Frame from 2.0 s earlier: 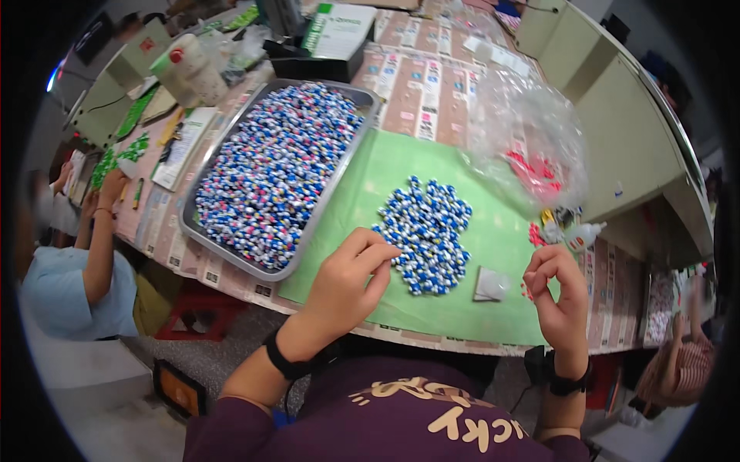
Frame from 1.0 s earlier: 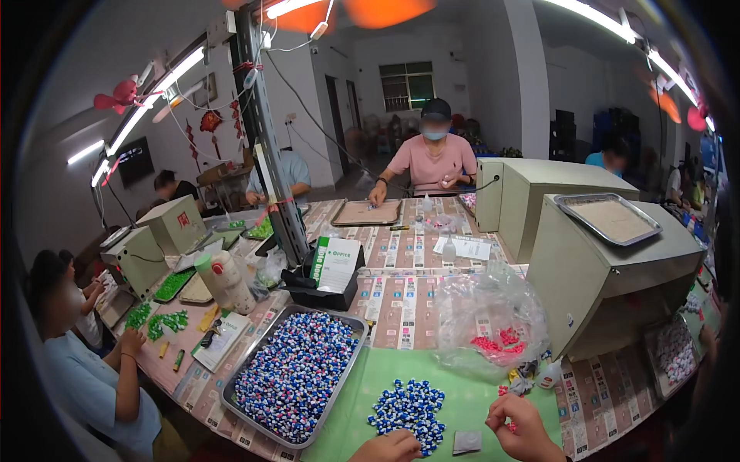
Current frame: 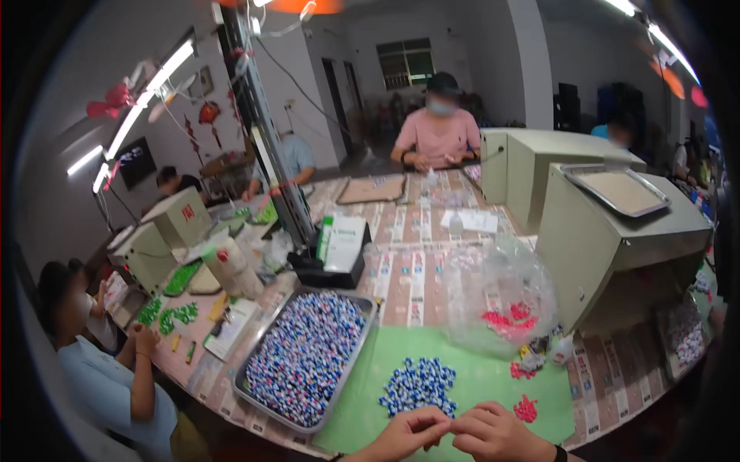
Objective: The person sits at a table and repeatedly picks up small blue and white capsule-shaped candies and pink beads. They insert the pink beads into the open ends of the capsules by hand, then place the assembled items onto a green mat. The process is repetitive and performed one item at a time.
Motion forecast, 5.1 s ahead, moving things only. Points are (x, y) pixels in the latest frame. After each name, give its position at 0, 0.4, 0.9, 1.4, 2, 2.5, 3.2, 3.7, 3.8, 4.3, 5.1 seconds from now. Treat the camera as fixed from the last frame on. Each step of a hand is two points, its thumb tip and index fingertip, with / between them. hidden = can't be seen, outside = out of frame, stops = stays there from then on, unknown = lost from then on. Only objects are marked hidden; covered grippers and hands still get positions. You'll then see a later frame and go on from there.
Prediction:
blue and white capsule piece: hidden (433, 418) (432, 416) (450, 416) (325, 390) hidden hidden hidden hidden hidden hidden
blue and white capsule piece: hidden hidden hidden hidden (417, 433) (417, 433) (429, 425) (433, 423) (433, 422) (437, 420) (452, 417)
small pink bead: hidden hidden hidden hidden hidden hidden (480, 424) (460, 431) (460, 429) (492, 410) (454, 419)
left hand: (447, 427)/(451, 430) (428, 424)/(438, 410) (427, 425)/(429, 408) (446, 426)/(446, 411) (323, 396)/(319, 392) (406, 434)/(405, 424) (427, 426)/(435, 423) (453, 434)/(458, 428) (454, 435)/(456, 428) (433, 429)/(440, 416) (450, 429)/(447, 414)
right hand: (468, 441)/(464, 442) (503, 406)/(501, 404) (505, 405)/(501, 404) (461, 422)/(470, 423) (530, 396)/(535, 392) (524, 406)/(519, 406) (483, 426)/(495, 430) (468, 433)/(479, 435) (468, 430)/(483, 433) (505, 405)/(501, 404) (460, 421)/(473, 423)

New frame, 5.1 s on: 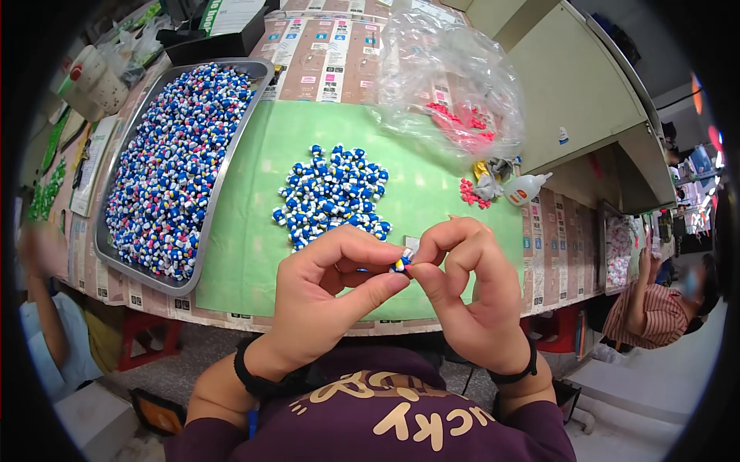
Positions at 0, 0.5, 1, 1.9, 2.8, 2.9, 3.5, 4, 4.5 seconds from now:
blue and white capsule piece: (401, 262) (242, 233) hidden hidden hidden hidden hidden hidden hidden
blue and white capsule piece: hidden (317, 258) (317, 258) (396, 283) (394, 265) (377, 259) (404, 257) (397, 280) hidden
small pink bead: hidden hidden hidden (416, 288) (442, 247) (444, 245) (428, 265) (393, 288) hidden
left hand: (398, 283)/(393, 257) (240, 247)/(229, 244) (312, 263)/(314, 243) (385, 286)/(396, 276) (395, 277)/(406, 257) (374, 272)/(387, 247) (395, 276)/(392, 247) (380, 290)/(382, 279) (211, 224)/(200, 211)
right hand: (416, 271)/(449, 283) (469, 248)/(496, 245) (473, 260)/(473, 259) (429, 300)/(443, 307) (456, 258)/(468, 257) (464, 249)/(465, 247) (436, 271)/(465, 276) (406, 279)/(444, 273) (501, 242)/(504, 239)

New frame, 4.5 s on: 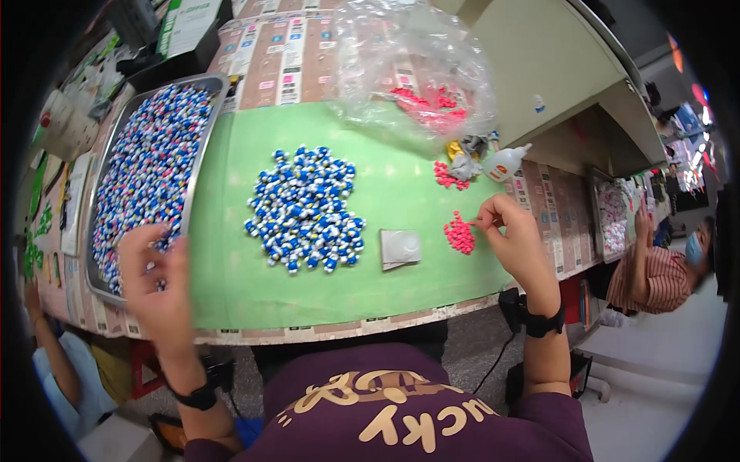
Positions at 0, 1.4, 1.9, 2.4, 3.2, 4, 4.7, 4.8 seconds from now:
blue and white capsule piece: hidden hidden (318, 248) (353, 245) (194, 246) hidden hidden hidden
small pink bead: hidden (401, 294) (415, 236) (400, 254) hidden hidden hidden hidden
left hand: (186, 245)/(174, 235) (387, 290)/(395, 286) (314, 260)/(319, 234) (350, 265)/(348, 233) (194, 256)/(182, 250) (273, 263)/(276, 246) (386, 291)/(390, 279) (385, 291)/(389, 280)
right hand: (486, 223)/(488, 219) (408, 295)/(440, 306) (442, 232)/(433, 233) (415, 249)/(442, 257) (466, 214)/(487, 209) (456, 223)/(459, 221) (410, 284)/(435, 294) (407, 284)/(433, 290)

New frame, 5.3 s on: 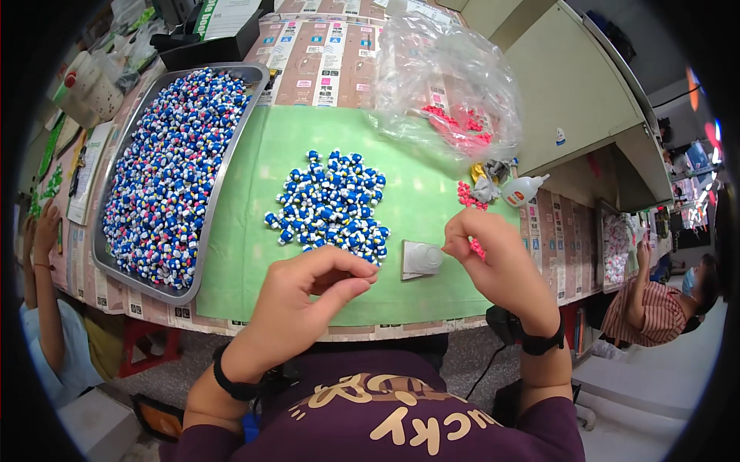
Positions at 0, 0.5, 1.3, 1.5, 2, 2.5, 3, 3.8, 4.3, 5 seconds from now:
blue and white capsule piece: hidden (366, 269) (387, 293) (326, 276) hidden hidden hidden hidden hidden hidden
small pink bead: (443, 249) (436, 255) (388, 300) hidden hidden hidden hidden hidden hidden hidden
blue and white capsule piece: (271, 218) (271, 218) (271, 218) (271, 218) (271, 218) (271, 230) (295, 240) (351, 264) (354, 248) (390, 261)
small pink bead: hidden hidden hidden hidden hidden hidden (427, 295) (440, 252) (437, 251) (396, 269)
left hand: (362, 286)/(371, 272) (363, 281)/(365, 254) (388, 312)/(379, 297) (315, 283)/(307, 279) (249, 215)/(247, 199) (272, 236)/(266, 224) (401, 292)/(414, 284) (346, 269)/(360, 245) (351, 269)/(354, 238) (379, 277)/(377, 258)
right hand: (457, 251)/(465, 248) (446, 258)/(471, 260) (398, 301)/(436, 296) (460, 253)/(486, 247) (474, 245)/(477, 245) (472, 248)/(470, 248) (433, 293)/(462, 304) (463, 252)/(461, 250) (450, 252)/(469, 256) (401, 276)/(425, 285)

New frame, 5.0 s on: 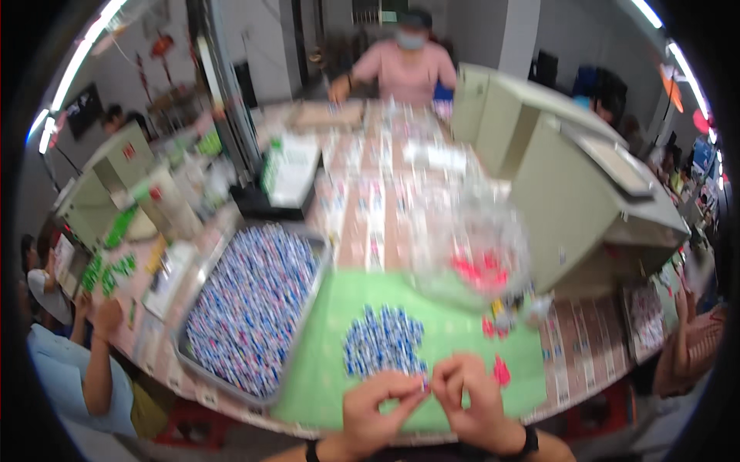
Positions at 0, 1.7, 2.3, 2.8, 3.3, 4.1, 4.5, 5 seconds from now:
blue and white capsule piece: hidden hidden (383, 368) (382, 385) hidden hidden (418, 386) (410, 385)
left hand: (418, 394)/(415, 382) (368, 366)/(369, 357) (381, 375)/(380, 355) (389, 393)/(385, 377) (405, 382)/(415, 371) (433, 403)/(438, 401) (416, 396)/(429, 378) (404, 394)/(410, 374)
right hand: (432, 393)/(447, 397) (502, 362)/(501, 359) (502, 356)/(505, 352) (512, 350)/(513, 346) (500, 356)/(500, 354) (448, 397)/(463, 400) (480, 375)/(486, 376) (480, 367)/(470, 367)

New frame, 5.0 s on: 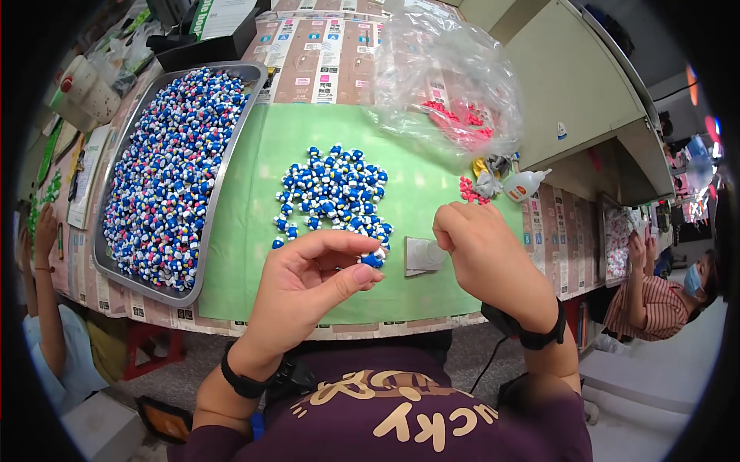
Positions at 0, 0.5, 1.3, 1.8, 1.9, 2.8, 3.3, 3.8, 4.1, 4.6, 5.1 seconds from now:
blue and white capsule piece: (372, 260) (389, 262) (390, 259) (406, 271) (401, 274) hidden hidden hidden hidden hidden hidden
small pink bead: (445, 260) (437, 274) (402, 276) (408, 280) (402, 283) hidden hidden hidden hidden hidden hidden
left hand: (364, 274)/(372, 244) (374, 270)/(384, 246) (380, 278)/(379, 248) (394, 292)/(394, 277) (388, 293)/(391, 281) (278, 259)/(282, 243) (326, 269)/(336, 255) (418, 304)/(430, 293) (408, 319)/(417, 303) (403, 314)/(402, 300) (401, 301)/(411, 290)
right hand: (461, 242)/(450, 240) (443, 271)/(476, 279) (412, 279)/(441, 290) (409, 282)/(438, 294) (405, 285)/(437, 292) (495, 224)/(501, 221) (482, 232)/(484, 228) (433, 305)/(461, 303) (423, 307)/(459, 280) (419, 307)/(452, 306) (449, 294)/(460, 299)

